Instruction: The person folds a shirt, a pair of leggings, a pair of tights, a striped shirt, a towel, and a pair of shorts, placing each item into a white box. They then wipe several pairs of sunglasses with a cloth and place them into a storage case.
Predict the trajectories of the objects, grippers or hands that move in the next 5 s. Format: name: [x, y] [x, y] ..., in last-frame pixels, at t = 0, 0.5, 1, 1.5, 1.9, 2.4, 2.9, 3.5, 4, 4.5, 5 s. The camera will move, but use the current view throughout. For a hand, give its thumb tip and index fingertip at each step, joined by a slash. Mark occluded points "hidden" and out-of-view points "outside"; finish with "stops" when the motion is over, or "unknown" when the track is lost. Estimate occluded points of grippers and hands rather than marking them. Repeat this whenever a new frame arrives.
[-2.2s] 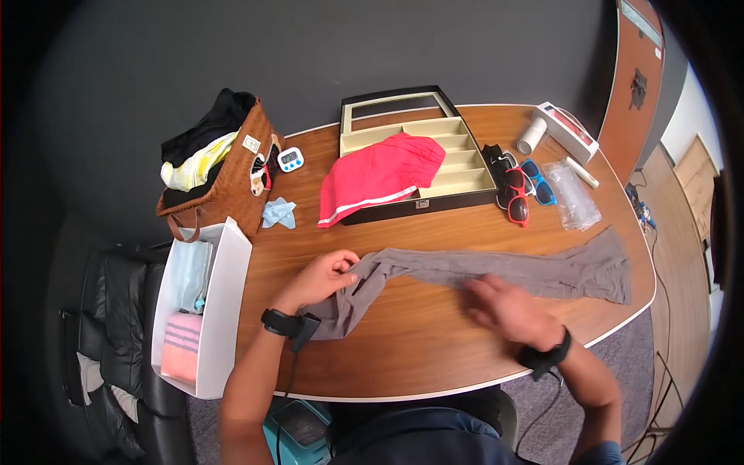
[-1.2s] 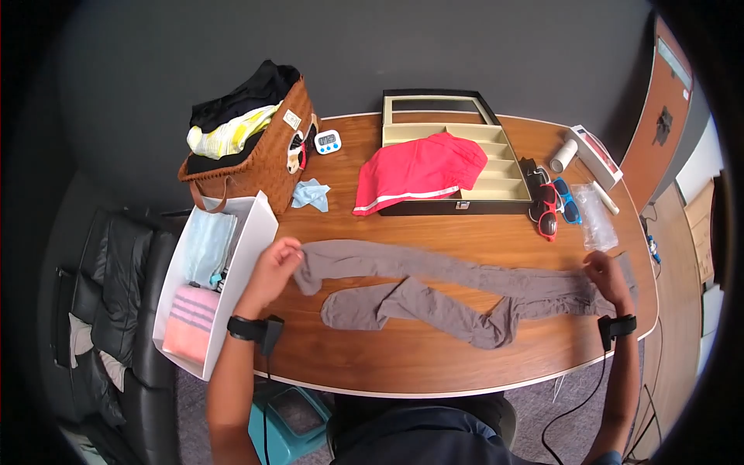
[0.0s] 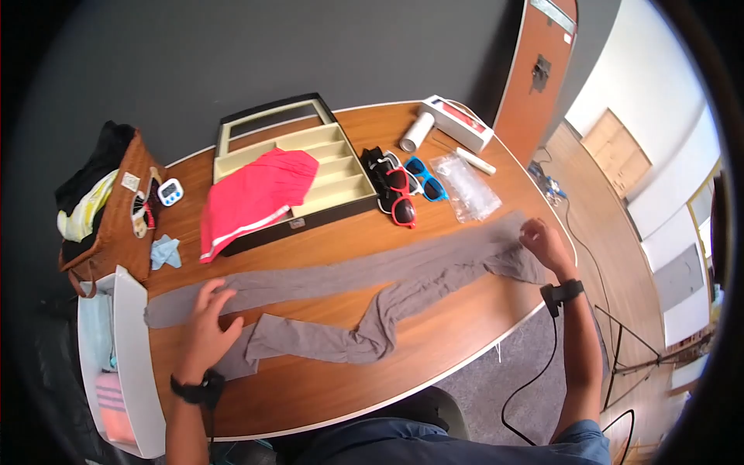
gray tights: [378, 273] [380, 292] [370, 297] [361, 287] [331, 289] [353, 283] [380, 275] [297, 297] [309, 289] [307, 330] [331, 313]
left hand: [245, 327]/[238, 302] [217, 375]/[215, 365] [158, 335]/[161, 332] [177, 305]/[178, 309] [175, 300]/[174, 303] [188, 283]/[187, 284] [216, 280]/[230, 276] [213, 294]/[222, 282] [216, 309]/[204, 290] [235, 323]/[233, 314] [308, 340]/[310, 325]
right hand: [525, 243]/[525, 231] [548, 271]/[546, 267] [552, 247]/[552, 246] [545, 238]/[548, 237] [555, 246]/[556, 245] [586, 223]/[583, 218] [561, 185]/[556, 170] [414, 260]/[421, 236] [429, 257]/[430, 253] [337, 300]/[333, 272] [358, 298]/[366, 285]

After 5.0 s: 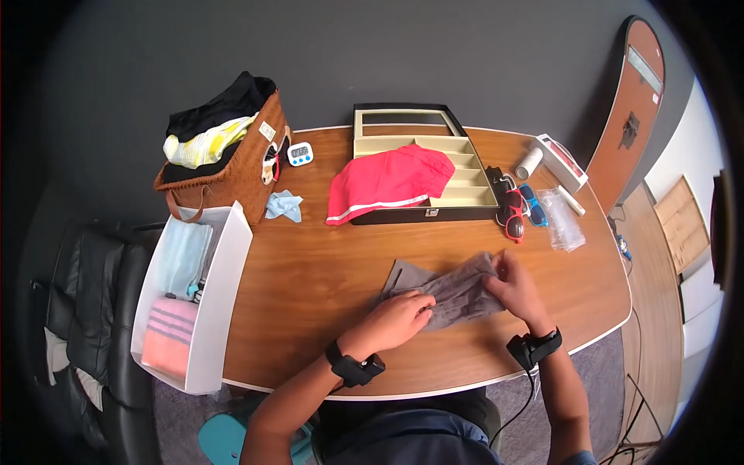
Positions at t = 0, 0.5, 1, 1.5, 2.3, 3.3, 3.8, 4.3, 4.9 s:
gray tights: [451, 293] [409, 304] [343, 333] [185, 277] [191, 284] stops
red shorts with white stripes: [388, 181] [388, 181] [388, 181] [388, 181] [393, 178] [403, 247] [342, 274] [410, 304] [440, 331]
left hand: [428, 311]/[430, 299] [390, 307]/[380, 280] [334, 332]/[337, 286] [179, 284]/[181, 276] [354, 215]/[361, 193] [455, 152]/[466, 153] [269, 180]/[284, 185] [364, 229]/[363, 227] [400, 318]/[392, 302]
right hand: [481, 283]/[488, 274] [429, 304]/[438, 293] [351, 315]/[349, 292] [367, 304]/[359, 283] [379, 303]/[368, 303] [382, 290]/[408, 203] [470, 282]/[463, 265] [473, 254]/[475, 249] [509, 295]/[510, 282]

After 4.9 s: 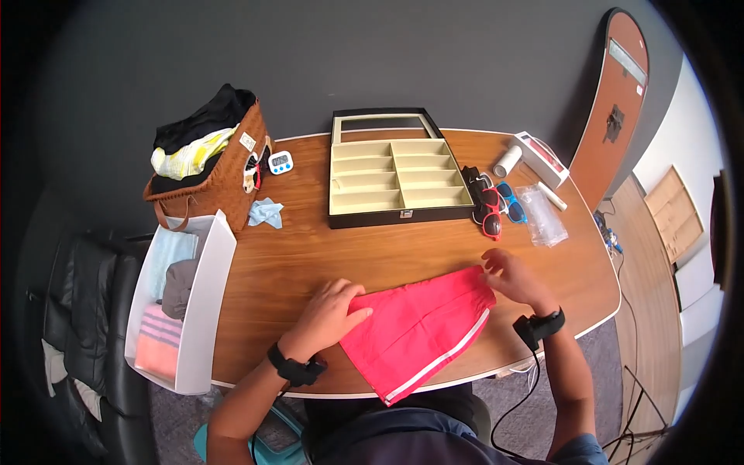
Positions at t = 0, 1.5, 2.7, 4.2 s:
red shorts with white stripes: [416, 329] [363, 341] [167, 293] [167, 293]
stack of clear plastic sleeves: [542, 215] [542, 215] [542, 215] [384, 286]
left hand: [373, 316]/[366, 301] [333, 319]/[319, 293] [187, 291]/[183, 275] [298, 276]/[305, 272]
right hand: [484, 291]/[486, 279] [381, 333]/[388, 323] [412, 292]/[410, 285] [412, 286]/[402, 266]

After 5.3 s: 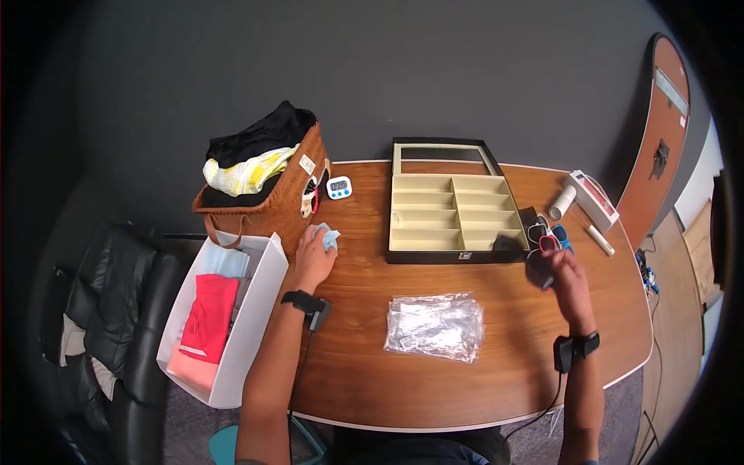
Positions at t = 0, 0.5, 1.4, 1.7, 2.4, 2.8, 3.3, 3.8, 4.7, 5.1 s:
black sunglasses: [524, 258] [464, 361] [455, 342] [462, 353] [445, 348] [445, 360] [457, 342] [465, 362] [491, 339] [506, 335]
light blue cleaning cloth: [327, 237] [357, 307] [434, 334] [457, 330] [407, 320] [427, 328] [401, 304] [448, 314] [450, 345] [465, 385]
left hand: [331, 245]/[325, 234] [357, 310]/[359, 306] [434, 359]/[438, 352] [456, 346]/[459, 338] [409, 315]/[418, 313] [427, 318]/[432, 316] [415, 300]/[416, 292] [461, 338]/[470, 323] [457, 349]/[463, 341] [477, 370]/[481, 367]
right hand: [555, 262]/[556, 267] [488, 326]/[490, 332] [485, 310]/[479, 321] [481, 317]/[470, 336] [485, 358]/[478, 334] [448, 366]/[450, 358] [461, 355]/[458, 351] [468, 342]/[451, 335] [502, 308]/[486, 314] [505, 307]/[494, 308]

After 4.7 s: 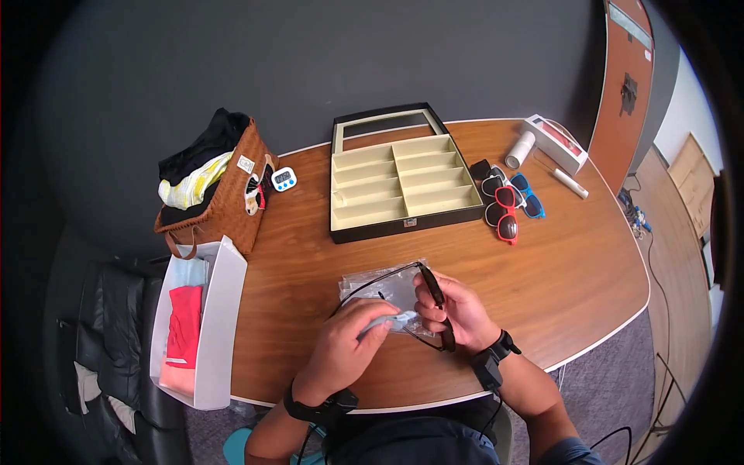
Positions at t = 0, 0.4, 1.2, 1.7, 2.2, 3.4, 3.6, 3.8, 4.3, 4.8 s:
black sunglasses: [438, 308] [456, 302] [444, 312] [457, 302] [442, 313] [478, 274] [482, 289] [482, 297] [481, 300] [464, 324]
light blue cleaning cloth: [395, 320] [418, 360] [448, 328] [319, 266] [308, 272] stops
left hand: [387, 324]/[392, 315] [413, 345]/[418, 342] [438, 335]/[443, 327] [327, 272]/[322, 256] [426, 325]/[416, 322] [429, 312]/[418, 317] [448, 322]/[428, 323] [444, 320]/[425, 320] [433, 322]/[422, 323] [422, 327]/[415, 329]
right hand: [441, 273]/[424, 282] [447, 271]/[433, 275] [433, 278]/[423, 286] [447, 264]/[443, 273] [428, 285]/[424, 288] [487, 280]/[472, 270] [485, 308]/[485, 291] [484, 317]/[487, 298] [482, 320]/[486, 298] [470, 340]/[474, 315]

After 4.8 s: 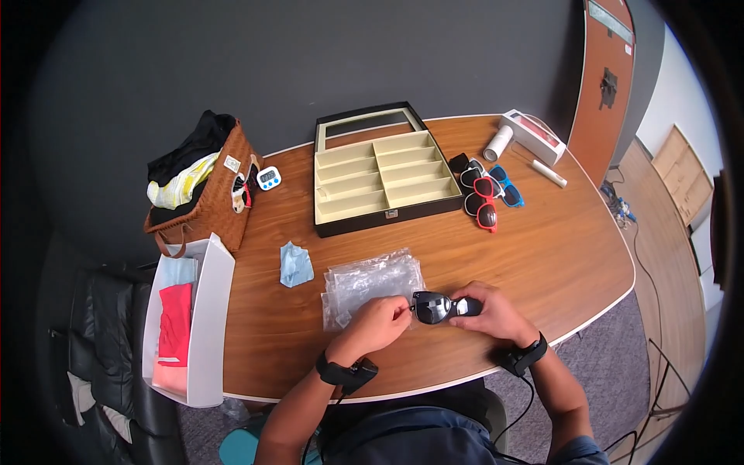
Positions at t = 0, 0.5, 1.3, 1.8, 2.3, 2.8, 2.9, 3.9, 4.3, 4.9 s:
single clear plastic sleeve: [360, 310] [355, 309] [352, 313] [342, 320] [342, 303] [352, 303] [359, 302] [378, 289] [359, 289] [334, 257]
black sunglasses: [448, 307] [442, 309] [436, 306] [422, 307] [416, 307] [406, 305] [408, 308] [375, 287] [351, 292] [319, 262]
left hand: [407, 312]/[401, 315] [403, 312]/[399, 316] [407, 316]/[400, 317] [404, 313]/[397, 313] [391, 308]/[385, 308] [397, 312]/[392, 310] [395, 312]/[392, 309] [359, 291]/[361, 295] [339, 284]/[341, 289] [347, 294]/[344, 287]
right hand: [455, 322]/[457, 299] [453, 323]/[453, 297] [446, 319]/[449, 293] [432, 321]/[435, 296] [427, 321]/[429, 297] [415, 318]/[420, 295] [415, 308]/[415, 295] [410, 287]/[403, 269] [400, 293]/[390, 283] [371, 234]/[366, 229]

